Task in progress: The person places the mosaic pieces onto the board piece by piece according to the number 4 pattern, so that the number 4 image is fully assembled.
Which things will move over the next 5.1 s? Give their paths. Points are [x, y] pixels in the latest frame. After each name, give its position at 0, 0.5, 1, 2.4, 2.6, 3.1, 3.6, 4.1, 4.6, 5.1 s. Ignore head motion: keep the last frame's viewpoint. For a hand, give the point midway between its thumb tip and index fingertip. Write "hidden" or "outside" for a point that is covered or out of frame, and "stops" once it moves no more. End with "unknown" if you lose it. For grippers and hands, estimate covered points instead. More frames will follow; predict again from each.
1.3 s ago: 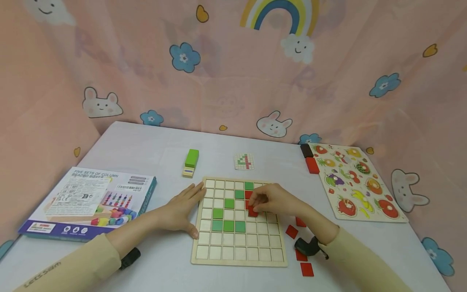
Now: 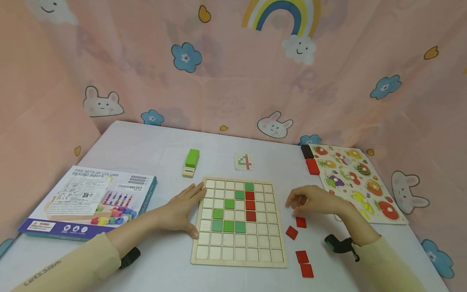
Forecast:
red square mosaic tile: [301, 222] [301, 222] [300, 214] [252, 228] stops
red square mosaic tile: [292, 233] [292, 233] [292, 233] [292, 233] [292, 233] [292, 233] [291, 230] [278, 217] [256, 231] [252, 240]
right hand: [292, 212] [303, 225] [300, 216] [252, 227] [258, 223] [290, 226] [291, 232] [277, 217] [256, 230] [254, 241]

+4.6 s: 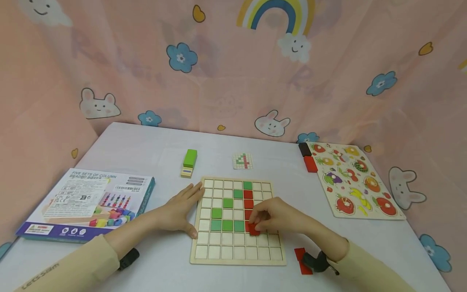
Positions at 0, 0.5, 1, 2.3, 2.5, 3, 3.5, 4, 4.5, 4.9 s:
red square mosaic tile: [254, 230] [251, 239] stops
red square mosaic tile: [299, 254] [299, 254] [299, 254] [298, 242] [294, 236] [263, 236] [252, 253] stops
right hand: [254, 229] [252, 239] [268, 235] [297, 241] [295, 236] [262, 236] [252, 252] [259, 251] [298, 257] [304, 268]

